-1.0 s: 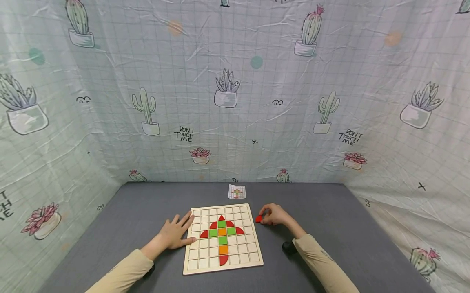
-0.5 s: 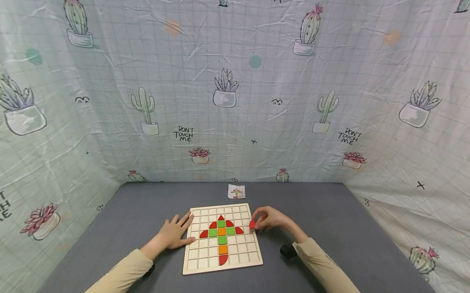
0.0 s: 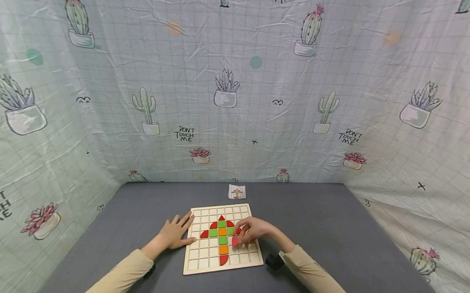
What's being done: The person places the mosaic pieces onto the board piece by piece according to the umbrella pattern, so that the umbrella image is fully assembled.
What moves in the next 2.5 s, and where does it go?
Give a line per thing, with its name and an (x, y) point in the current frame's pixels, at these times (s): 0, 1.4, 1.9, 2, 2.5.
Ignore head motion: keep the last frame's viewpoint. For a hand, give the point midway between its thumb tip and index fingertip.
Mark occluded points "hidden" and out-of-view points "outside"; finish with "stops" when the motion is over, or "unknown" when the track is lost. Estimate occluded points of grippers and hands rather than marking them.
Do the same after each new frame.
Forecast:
red quarter-circle mosaic piece: (235, 242) (214, 261) (214, 262) (215, 262) hidden
right hand: (235, 241) (215, 258) (209, 259) (209, 260) unknown

